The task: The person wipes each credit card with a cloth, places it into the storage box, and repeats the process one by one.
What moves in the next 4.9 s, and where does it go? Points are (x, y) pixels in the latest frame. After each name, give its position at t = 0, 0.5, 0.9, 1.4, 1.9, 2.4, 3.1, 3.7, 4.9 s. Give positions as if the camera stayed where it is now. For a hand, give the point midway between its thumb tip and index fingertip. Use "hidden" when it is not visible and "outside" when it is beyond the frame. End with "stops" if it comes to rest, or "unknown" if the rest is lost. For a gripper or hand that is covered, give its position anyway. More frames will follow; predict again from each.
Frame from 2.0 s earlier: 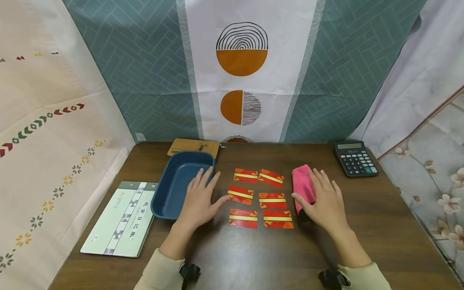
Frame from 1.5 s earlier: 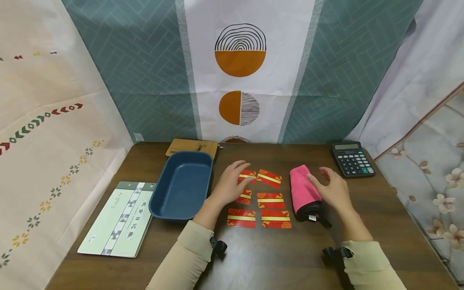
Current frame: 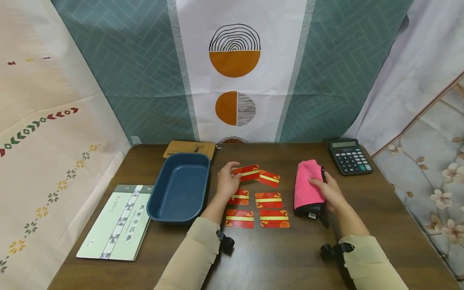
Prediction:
pink and black cloth: (310, 188) (287, 192) (277, 192) (279, 192) (268, 197) (278, 194) (293, 190) (283, 194) (281, 192)
red credit card with gold stripe: (247, 173) (257, 181) (257, 184) (259, 184) (258, 186) (257, 188) (250, 179) (255, 181) (256, 181)
left hand: (239, 170) (246, 177) (250, 180) (251, 181) (253, 184) (247, 184) (237, 181) (243, 184) (245, 183)
right hand: (310, 174) (283, 176) (272, 180) (275, 180) (264, 186) (278, 181) (294, 178) (281, 182) (280, 176)

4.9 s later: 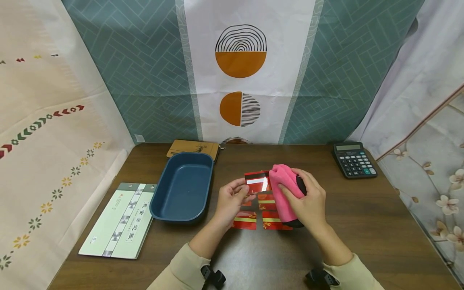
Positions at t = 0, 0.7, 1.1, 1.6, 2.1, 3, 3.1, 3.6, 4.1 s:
pink and black cloth: (286, 194) (279, 195) (275, 196) (282, 192) (282, 192) (299, 190) stops
red credit card with gold stripe: (260, 182) (259, 182) (257, 181) (261, 181) (261, 182) (212, 160) (207, 160) (196, 164) (197, 175)
left hand: (248, 184) (252, 183) (256, 184) (253, 184) (252, 185) (197, 161) (192, 160) (182, 165) (185, 174)
right hand: (285, 178) (278, 179) (272, 180) (280, 177) (280, 176) (300, 174) stops

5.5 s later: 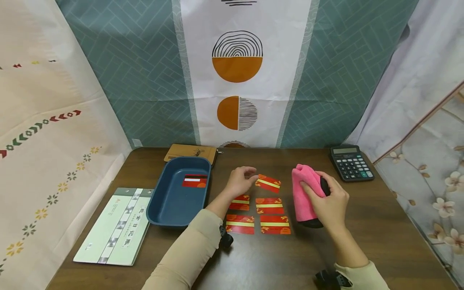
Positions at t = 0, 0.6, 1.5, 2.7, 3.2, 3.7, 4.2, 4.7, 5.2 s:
pink and black cloth: (308, 194) (309, 197) (308, 197) (288, 190) (290, 191) (283, 193) (276, 196) (293, 191) (298, 190)
red credit card with gold stripe: (268, 184) (268, 184) (257, 182) (266, 180) (268, 184) (265, 186) (263, 185) (261, 184) (256, 181)
left hand: (255, 174) (263, 177) (252, 179) (256, 176) (259, 180) (260, 181) (259, 183) (246, 179) (241, 181)
right hand: (309, 178) (311, 180) (308, 180) (287, 174) (286, 175) (282, 177) (277, 181) (293, 175) (299, 173)

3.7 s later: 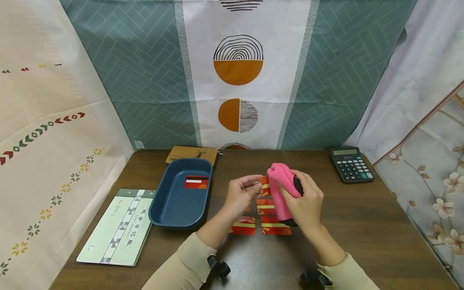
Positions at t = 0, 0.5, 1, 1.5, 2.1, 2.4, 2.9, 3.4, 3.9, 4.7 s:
pink and black cloth: (283, 193) (277, 197) (293, 191) (298, 190) (285, 195) (284, 195) (287, 193) (281, 196) (294, 190) (297, 192)
red credit card with gold stripe: (266, 186) (264, 185) (262, 185) (257, 181) (260, 182) (263, 185) (265, 185) (263, 185) (247, 178) (194, 166)
left hand: (261, 182) (260, 183) (247, 180) (242, 181) (248, 184) (254, 186) (256, 186) (257, 186) (232, 177) (179, 166)
right hand: (283, 178) (278, 181) (293, 176) (300, 173) (285, 179) (283, 179) (284, 179) (281, 181) (294, 176) (297, 177)

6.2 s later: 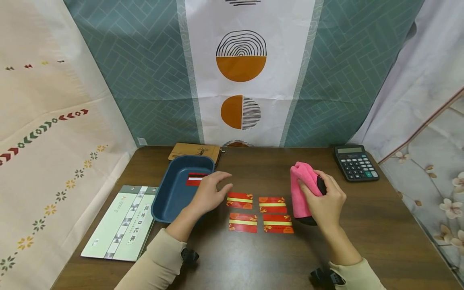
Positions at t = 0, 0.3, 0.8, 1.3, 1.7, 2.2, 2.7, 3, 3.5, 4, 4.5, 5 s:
pink and black cloth: (305, 192) (306, 192) (306, 193) (302, 194) (301, 194) (298, 192) (288, 192) (274, 195) (273, 196) (270, 196) (293, 189) (295, 189)
red credit card with gold stripe: (240, 201) (240, 201) (241, 203) (239, 201) (240, 200) (253, 190) (262, 181) (273, 178) (269, 179) (265, 180) (261, 181) (254, 172)
left hand: (231, 183) (244, 199) (235, 202) (235, 202) (235, 193) (245, 184) (253, 176) (259, 178) (260, 181) (257, 182) (248, 178) (241, 176)
right hand: (307, 176) (308, 176) (308, 177) (303, 178) (301, 178) (299, 176) (285, 176) (275, 180) (272, 181) (270, 181) (293, 173) (297, 173)

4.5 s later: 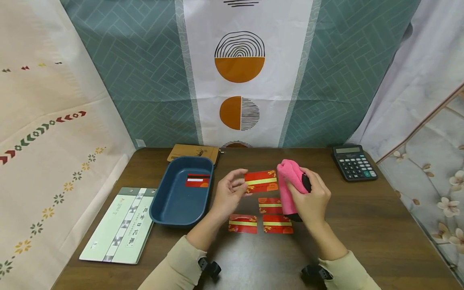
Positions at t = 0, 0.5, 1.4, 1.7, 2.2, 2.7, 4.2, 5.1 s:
pink and black cloth: (292, 189) (295, 189) (278, 193) (279, 192) (275, 194) (292, 190) (296, 194) (300, 194)
red credit card with gold stripe: (261, 182) (253, 173) (261, 182) (261, 180) (257, 180) (256, 180) (197, 180) hidden
left hand: (247, 178) (240, 176) (255, 181) (253, 177) (256, 180) (243, 179) (183, 177) (217, 168)
right hand: (292, 173) (296, 173) (277, 178) (279, 177) (274, 179) (292, 174) (297, 177) (300, 177)

